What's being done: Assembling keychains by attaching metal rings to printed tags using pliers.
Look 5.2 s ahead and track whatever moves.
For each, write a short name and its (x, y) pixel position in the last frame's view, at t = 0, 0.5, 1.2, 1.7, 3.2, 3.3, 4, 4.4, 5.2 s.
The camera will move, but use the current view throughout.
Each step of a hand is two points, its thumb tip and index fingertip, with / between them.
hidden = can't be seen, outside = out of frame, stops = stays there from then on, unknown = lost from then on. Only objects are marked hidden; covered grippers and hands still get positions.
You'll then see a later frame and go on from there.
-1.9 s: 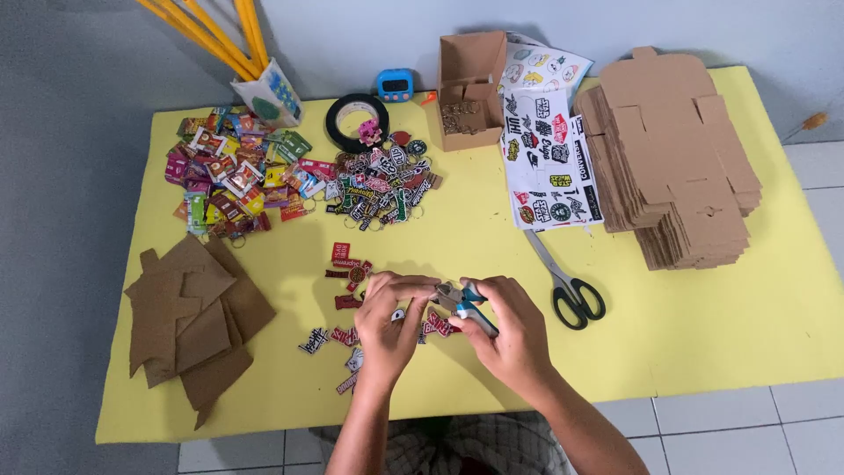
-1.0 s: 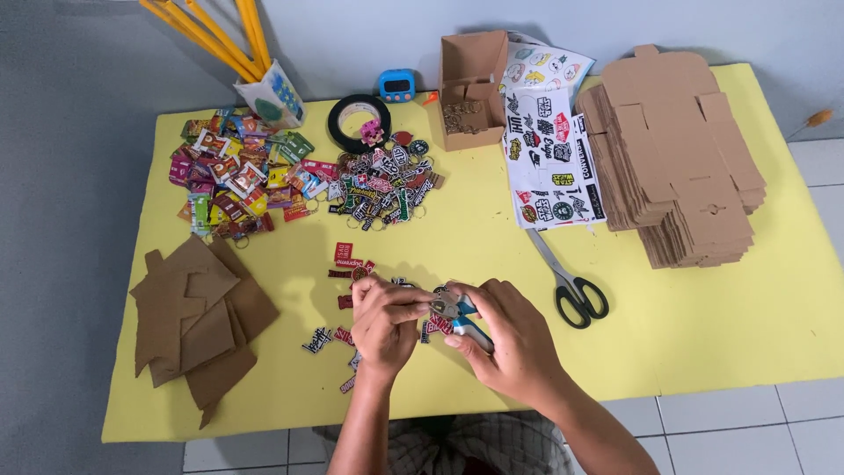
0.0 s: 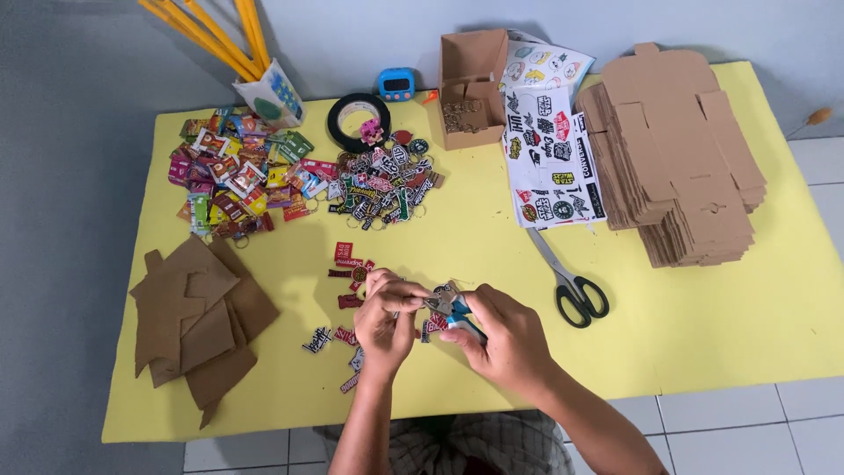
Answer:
blue-handled pliers: (454, 310) (451, 313) (449, 315) (451, 311) (457, 309) (458, 307) (497, 268) (492, 261) (500, 276)
long red and white lettered tag: hidden hidden hidden hidden (413, 308) (415, 307) (433, 282) (444, 294) (456, 294)
left hand: (418, 299)/(417, 310) (413, 299)/(415, 309) (409, 299)/(412, 307) (418, 292)/(420, 302) (428, 305)/(426, 302) (428, 303)/(426, 298) (433, 288)/(433, 279) (445, 303)/(439, 286) (443, 302)/(439, 291)
right hand: (443, 332)/(457, 302) (443, 335)/(448, 292) (442, 338)/(443, 283) (441, 334)/(445, 288) (455, 329)/(445, 274) (454, 327)/(448, 275) (473, 279)/(471, 269) (467, 271)/(467, 262) (469, 284)/(477, 282)

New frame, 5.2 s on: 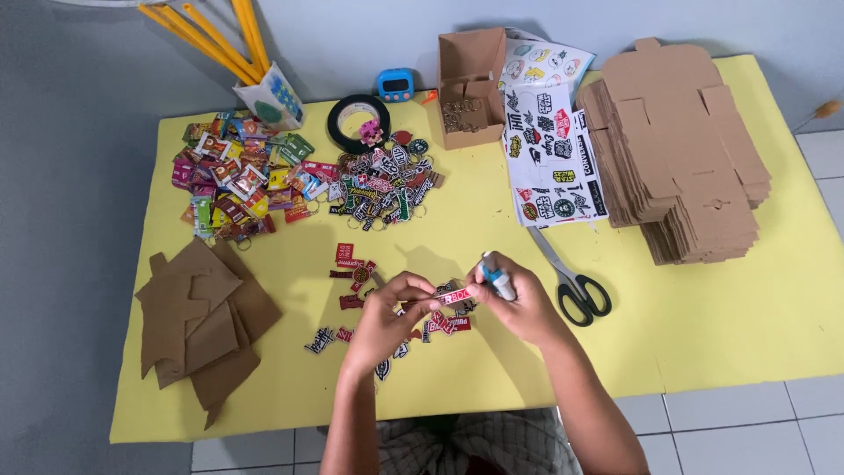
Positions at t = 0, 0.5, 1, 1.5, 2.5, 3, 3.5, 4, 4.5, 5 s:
blue-handled pliers: (497, 278) (498, 286) (500, 270) (505, 270) (500, 250) (496, 252) stops
long red and white lettered tag: (454, 297) (459, 294) (456, 279) (458, 280) (387, 225) stops
left hand: (441, 305)/(437, 294) (446, 297)/(425, 285) (431, 280)/(416, 277) (424, 282)/(411, 272) (370, 249)/(352, 234) (383, 266)/(364, 247) (394, 272)/(369, 250) (349, 265)/(361, 254) (347, 267)/(359, 256) (351, 298)/(349, 294)
right hand: (467, 287)/(475, 285) (473, 288)/(480, 290) (479, 277)/(484, 279) (484, 274)/(487, 274) (490, 261)/(509, 234) (488, 263)/(506, 232) (467, 289)/(468, 276) (474, 272)/(474, 269) (494, 255)/(494, 253) (502, 254)/(497, 250)

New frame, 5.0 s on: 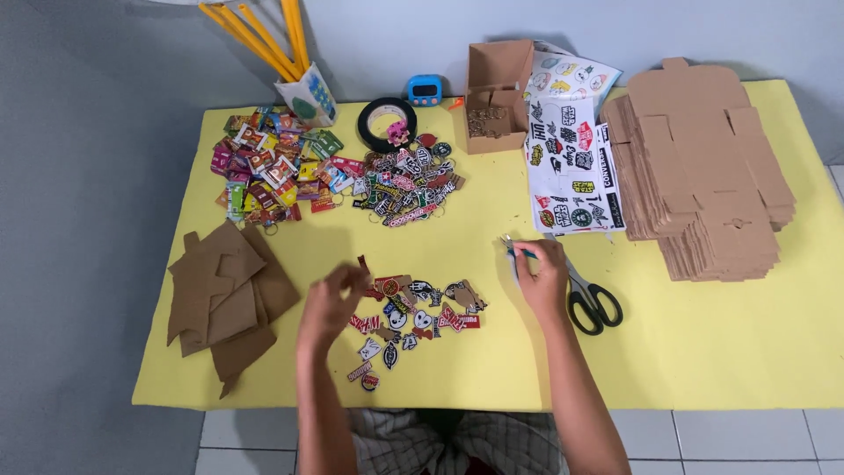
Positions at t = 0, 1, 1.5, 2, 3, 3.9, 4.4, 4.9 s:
small bunch of loose printed tags: (415, 314) (420, 306) (419, 305) (422, 306) (430, 310) stops
left hand: (370, 277)/(368, 274) (386, 324)/(366, 284) (372, 321)/(381, 298) (377, 319)/(373, 297) (442, 290)/(432, 271) (430, 286)/(422, 272) (392, 302)/(387, 281) (426, 294)/(425, 281)

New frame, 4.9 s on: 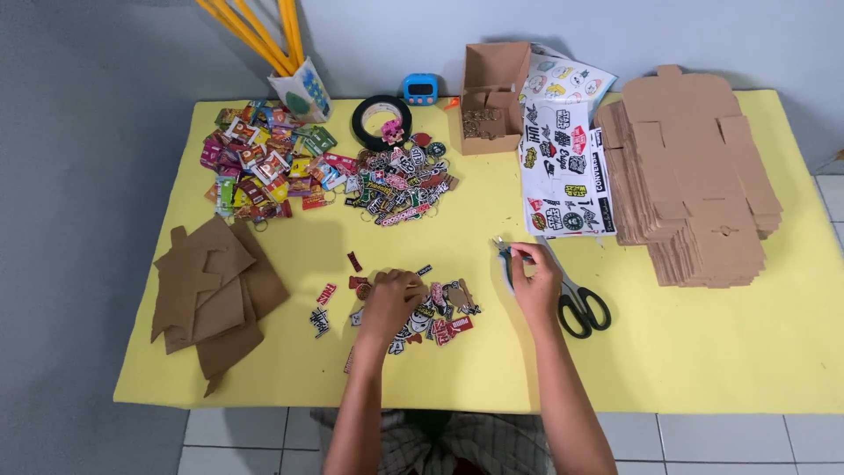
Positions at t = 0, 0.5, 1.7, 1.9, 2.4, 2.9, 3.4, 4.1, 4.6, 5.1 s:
red rectangular logo tag: hidden (395, 285) (421, 303) (425, 306) (426, 307) (429, 307) (428, 298) (423, 298) (422, 297) (407, 293)
left hand: (418, 295)/(417, 282) (398, 282)/(401, 280) (426, 299)/(424, 291) (431, 301)/(429, 293) (430, 297)/(432, 294) (433, 297)/(433, 293) (429, 294)/(431, 293) (424, 289)/(429, 287) (426, 290)/(431, 287) (416, 285)/(420, 283)
right hand: (516, 253)/(512, 246) (515, 255)/(512, 248) (452, 292)/(452, 291) (454, 292)/(455, 291) (458, 292)/(458, 293) (461, 296)/(460, 296) (453, 300)/(451, 303) (444, 294)/(443, 302) (438, 291)/(438, 299) (431, 294)/(425, 290)

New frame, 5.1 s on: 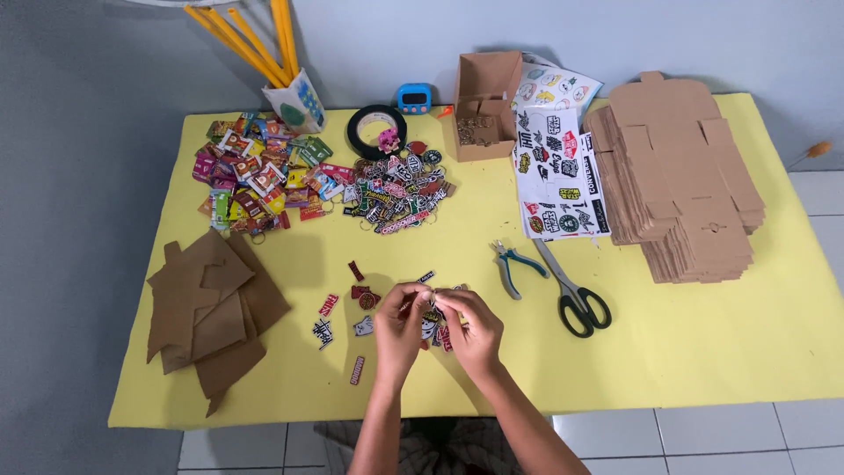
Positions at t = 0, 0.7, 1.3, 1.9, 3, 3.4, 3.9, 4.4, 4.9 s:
right hand: (441, 301)/(436, 298) (447, 305)/(438, 299) (447, 309)/(439, 308) (448, 306)/(441, 305) (449, 306)/(442, 304) (452, 307)/(445, 304) stops

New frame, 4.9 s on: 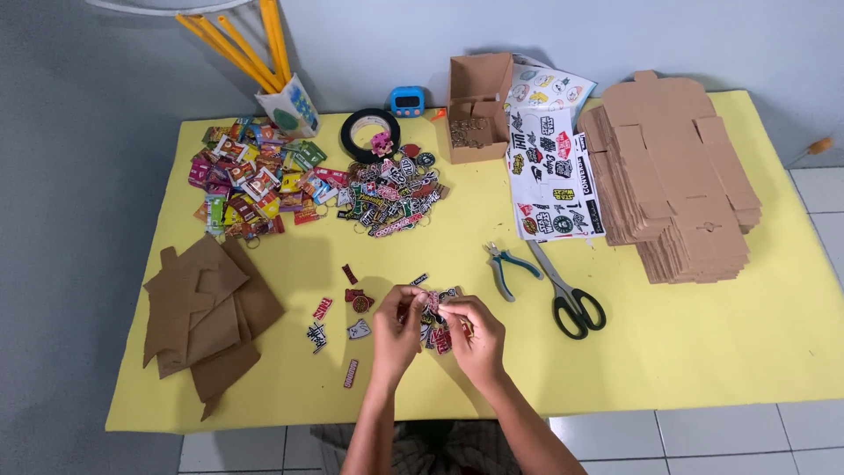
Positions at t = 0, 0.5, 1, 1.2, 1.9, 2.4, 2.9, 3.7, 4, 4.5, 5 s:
left hand: (422, 295)/(426, 297) (419, 296)/(423, 298) (422, 294)/(428, 295) (439, 305)/(441, 305) (419, 296)/(423, 298) (424, 299)/(404, 284) (424, 307)/(404, 308) (421, 310)/(405, 318) (419, 311)/(400, 315) (420, 313)/(412, 309) (430, 309)/(428, 306)
right hand: (447, 310)/(440, 307) (444, 311)/(437, 310) (446, 310)/(439, 309) (450, 306)/(443, 304) (455, 307)/(445, 304) (463, 308)/(454, 306) (459, 325)/(456, 322) (457, 328)/(452, 326) (457, 328)/(452, 327) (454, 330)/(451, 328) (445, 318)/(449, 314)

